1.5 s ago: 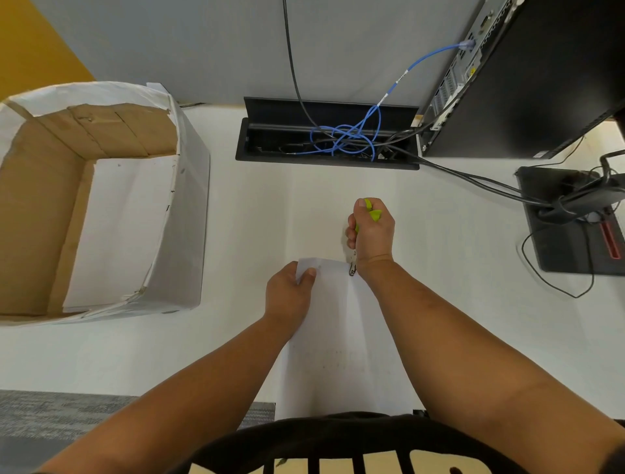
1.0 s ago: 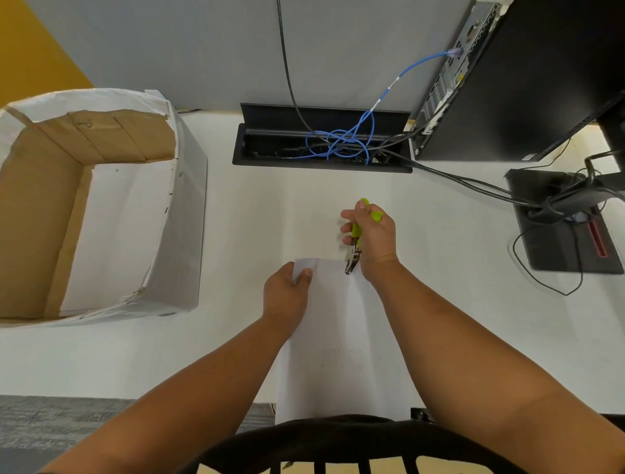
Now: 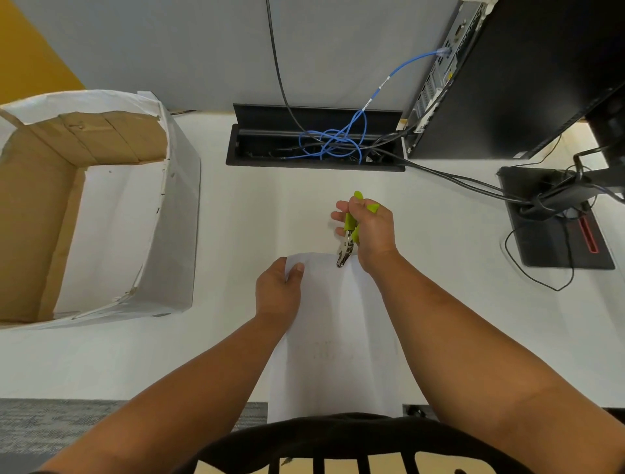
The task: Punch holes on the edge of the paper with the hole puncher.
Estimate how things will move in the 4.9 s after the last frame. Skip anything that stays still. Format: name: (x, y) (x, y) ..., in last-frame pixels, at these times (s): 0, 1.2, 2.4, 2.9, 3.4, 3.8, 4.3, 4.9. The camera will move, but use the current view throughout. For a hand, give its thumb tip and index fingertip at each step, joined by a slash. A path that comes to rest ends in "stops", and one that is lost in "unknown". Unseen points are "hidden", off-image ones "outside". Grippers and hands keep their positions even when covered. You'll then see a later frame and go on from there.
green-handled hole puncher: (350, 235) (338, 237) (341, 234) (362, 232) stops
left hand: (297, 263)/(295, 261) (294, 261)/(292, 244) (313, 251)/(319, 257) (309, 252)/(313, 256) (311, 253)/(316, 259) stops
right hand: (349, 205)/(343, 206) (331, 216)/(327, 222) (332, 210)/(324, 214) (358, 203)/(349, 208) (364, 198)/(362, 211) (366, 198)/(373, 198) (365, 200)/(358, 198) (362, 203)/(357, 206)

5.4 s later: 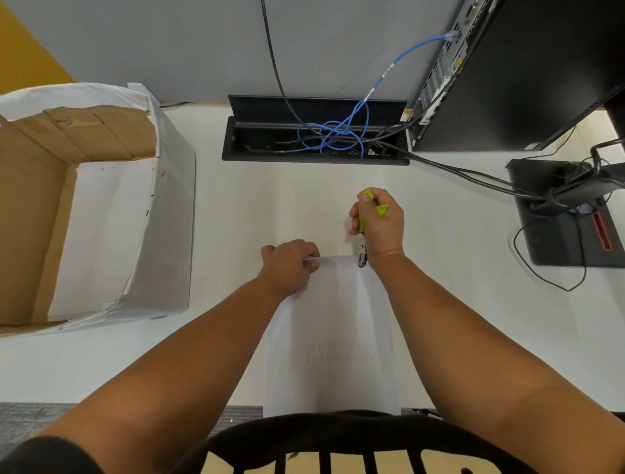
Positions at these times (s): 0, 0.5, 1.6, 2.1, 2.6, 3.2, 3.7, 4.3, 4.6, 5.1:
green-handled hole puncher: (363, 233) (363, 234) (363, 234) (368, 235) (367, 231) (363, 231) (363, 227) (377, 214) (381, 232) (398, 238)
left hand: (309, 254)/(315, 260) (309, 255)/(316, 261) (308, 257)/(316, 261) (309, 255)/(315, 260) (311, 255)/(318, 257) (311, 258)/(337, 250) (322, 274)/(346, 248) (325, 272)/(344, 252) (316, 269)/(331, 261) (308, 268)/(323, 263)
right hand: (362, 200)/(356, 201) (359, 199)/(354, 204) (360, 200)/(367, 194) (360, 204)/(356, 210) (363, 201)/(356, 203) (355, 201)/(349, 206) (353, 199)/(348, 204) (365, 216)/(370, 212) (378, 231)/(391, 230) (390, 244)/(410, 227)

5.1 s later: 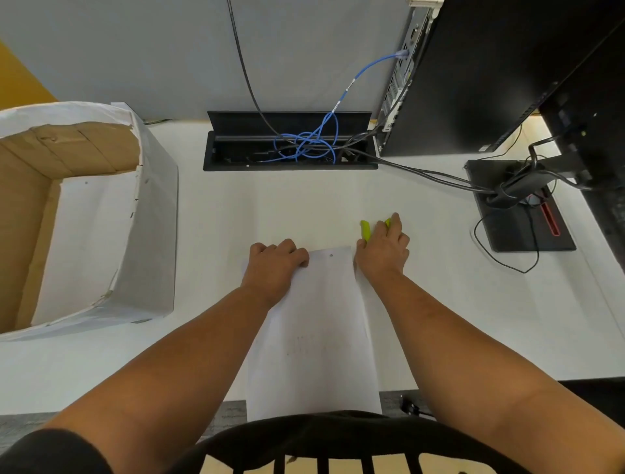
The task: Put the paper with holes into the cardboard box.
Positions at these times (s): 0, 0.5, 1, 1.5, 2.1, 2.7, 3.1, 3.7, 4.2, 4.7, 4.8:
green-handled hole puncher: (369, 233) (385, 243) stops
stack of white paper: (310, 334) (309, 323) (305, 307) (296, 279) (298, 191) (298, 176) (298, 176) (297, 179) (299, 189) (303, 193) (305, 192)
left hand: (288, 266)/(302, 260) (278, 251)/(298, 244) (256, 233)/(253, 226) (249, 239)/(248, 234) (236, 166)/(235, 164) (245, 175)/(237, 162) (244, 177)/(235, 157) (241, 182)/(231, 162) (243, 198)/(241, 185) (247, 210)/(244, 194) (247, 212)/(246, 197)
right hand: (364, 240)/(381, 224) (334, 238)/(338, 221) (343, 253)/(338, 250) (339, 230)/(333, 226) (353, 168)/(355, 153) (348, 169)/(354, 152) (346, 177)/(354, 150) (350, 178)/(353, 157) (349, 193)/(348, 172) (352, 201)/(352, 182) (355, 201)/(351, 186)

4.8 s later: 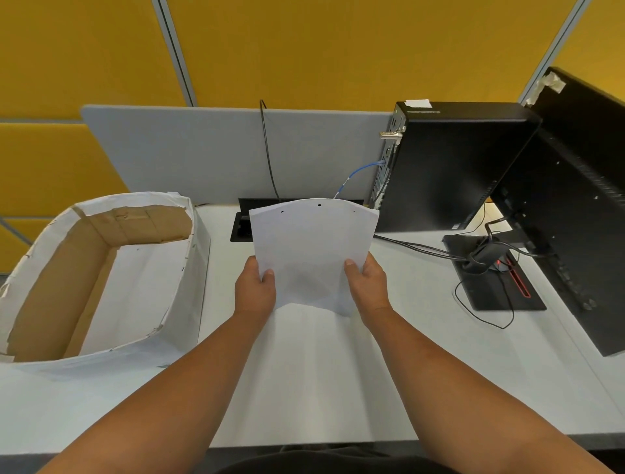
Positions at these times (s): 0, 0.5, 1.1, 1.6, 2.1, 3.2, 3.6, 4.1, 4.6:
stack of white paper: (312, 254) (308, 265) (299, 266) (235, 266) (147, 266) (147, 298) (150, 298) (146, 296) (136, 296)
left hand: (268, 268)/(268, 258) (261, 265)/(263, 258) (248, 258)/(256, 245) (177, 262)/(182, 245) (86, 258)/(93, 260) (99, 298)/(106, 284) (103, 294)/(106, 291) (110, 277)/(116, 256) (157, 243)/(165, 244)
right hand: (350, 261)/(347, 250) (349, 258)/(344, 259) (343, 250)/(351, 225) (282, 242)/(272, 230) (190, 245)/(188, 230) (175, 303)/(179, 292) (159, 303)/(170, 290) (153, 265)/(171, 239) (214, 254)/(224, 226)

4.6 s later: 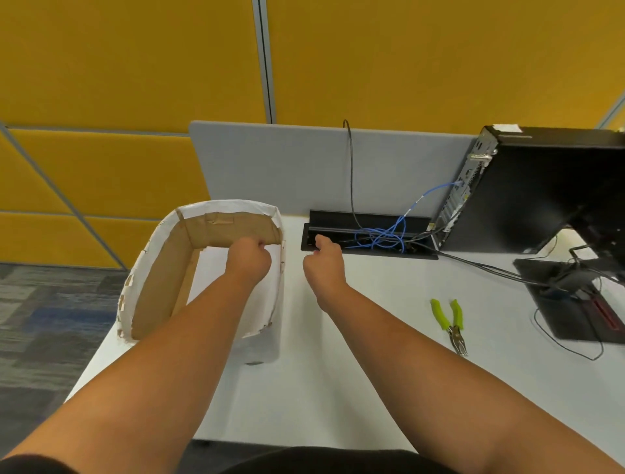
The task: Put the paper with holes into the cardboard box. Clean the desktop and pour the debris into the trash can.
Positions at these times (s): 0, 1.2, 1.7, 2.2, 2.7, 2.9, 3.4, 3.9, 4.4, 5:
left hand: (259, 247)/(263, 248) (346, 305)/(334, 286) (332, 298)/(319, 284) (335, 288)/(324, 274) (339, 276)/(327, 261) (342, 267)/(330, 253) (351, 265)/(346, 251) (325, 266)/(309, 256) (350, 276)/(343, 262) (365, 295)/(355, 280)
right hand: (313, 261)/(320, 235) (404, 312)/(411, 293) (381, 300)/(393, 285) (375, 290)/(386, 273) (382, 294)/(377, 282) (384, 292)/(384, 277) (384, 290)/(385, 274) (389, 292)/(385, 277) (391, 295)/(387, 276) (402, 302)/(400, 284)

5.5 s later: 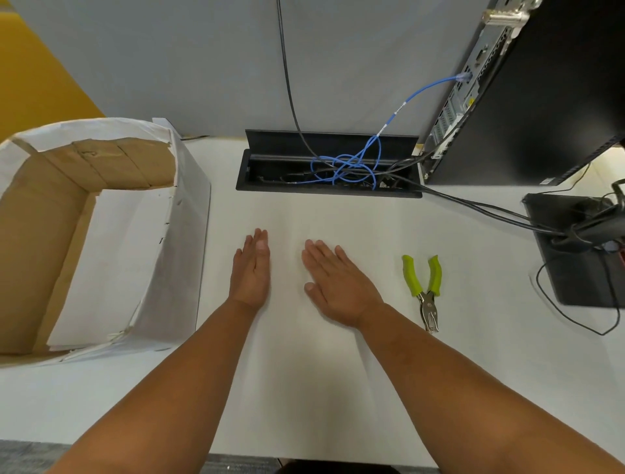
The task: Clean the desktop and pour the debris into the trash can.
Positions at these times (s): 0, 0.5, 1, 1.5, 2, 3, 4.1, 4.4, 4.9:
left hand: (260, 244)/(262, 230) (253, 255)/(248, 239) (319, 277)/(303, 250) (276, 271)/(271, 250) (267, 295)/(269, 272) (269, 335)/(265, 301) (268, 333)/(264, 302) (271, 354)/(267, 320) (284, 384)/(278, 344)
right hand: (309, 282)/(307, 249) (325, 282)/(324, 250) (361, 269)/(363, 242) (356, 279)/(360, 248) (304, 330)/(293, 293) (352, 350)/(352, 313) (335, 394)/(320, 357) (374, 369)/(380, 327) (341, 390)/(339, 345)

